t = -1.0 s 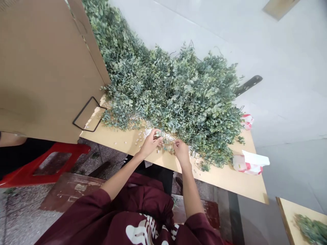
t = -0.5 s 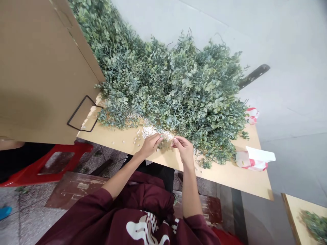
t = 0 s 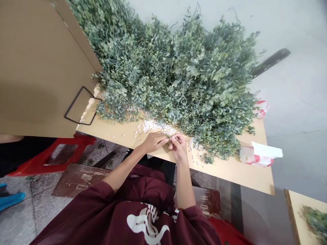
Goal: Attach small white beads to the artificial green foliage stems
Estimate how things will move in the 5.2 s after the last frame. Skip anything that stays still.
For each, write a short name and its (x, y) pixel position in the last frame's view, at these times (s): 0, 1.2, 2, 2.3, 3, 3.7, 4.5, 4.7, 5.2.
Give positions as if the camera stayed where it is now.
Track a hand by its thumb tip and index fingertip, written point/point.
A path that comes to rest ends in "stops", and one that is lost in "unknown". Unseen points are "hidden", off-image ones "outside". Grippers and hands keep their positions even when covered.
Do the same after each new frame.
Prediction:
small green foliage sprig: (167, 143) (168, 140) (167, 142) (167, 143) (167, 142) (166, 143) (167, 144) (165, 144) (160, 135)
left hand: (168, 140)/(162, 144) (169, 142)/(164, 146) (169, 142)/(165, 146) (169, 142)/(166, 146) (169, 141)/(165, 146) (168, 141)/(165, 145) (169, 140)/(165, 144) (168, 138)/(165, 143) (165, 133)/(164, 133)
right hand: (173, 138)/(174, 138) (173, 138)/(170, 142) (172, 138)/(170, 142) (172, 139)/(170, 142) (171, 139)/(169, 139) (171, 138)/(169, 140) (171, 139)/(169, 138) (170, 142)/(168, 137) (180, 140)/(178, 136)

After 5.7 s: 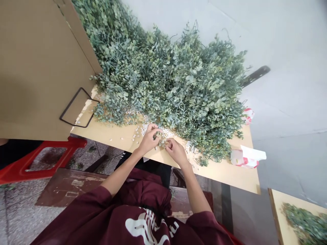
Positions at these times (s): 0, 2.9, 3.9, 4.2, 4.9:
left hand: (156, 137)/(162, 132) (158, 133)/(162, 127) (163, 136)/(164, 134) (165, 137)/(165, 137) (165, 138)/(164, 140)

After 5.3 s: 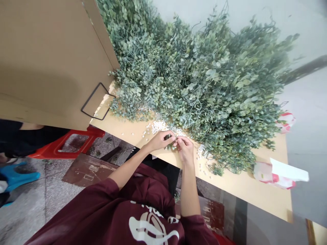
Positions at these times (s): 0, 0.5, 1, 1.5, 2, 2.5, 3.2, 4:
left hand: (175, 138)/(175, 140) (175, 137)/(175, 140) (176, 138)/(175, 141) (175, 137)/(175, 141) (176, 137)/(176, 141) (176, 138)/(176, 141) (177, 137)/(176, 139) (177, 148)/(178, 143)

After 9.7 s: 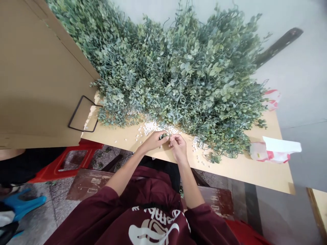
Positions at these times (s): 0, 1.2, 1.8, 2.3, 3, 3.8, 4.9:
small green foliage sprig: hidden hidden hidden (169, 119) (180, 130) (166, 171) (164, 163)
left hand: (170, 137)/(168, 139) (186, 140)/(192, 128) (180, 121)/(177, 111) (178, 116)/(176, 121) (190, 114)/(188, 120) (163, 157)/(179, 159) (159, 158)/(164, 156)
right hand: (172, 137)/(172, 137) (233, 171)/(226, 172) (200, 177)/(193, 174) (194, 157)/(190, 151) (183, 132)/(176, 134) (173, 162)/(169, 162) (166, 159)/(162, 166)

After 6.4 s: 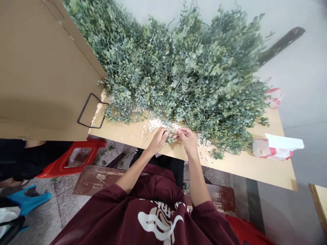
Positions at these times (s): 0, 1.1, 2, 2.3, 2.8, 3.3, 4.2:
small green foliage sprig: (172, 135) (169, 141) stops
left hand: (168, 132)/(169, 134) (171, 134)/(171, 142) (171, 133)/(169, 140) stops
right hand: (178, 131)/(178, 130) (173, 134)/(173, 135) stops

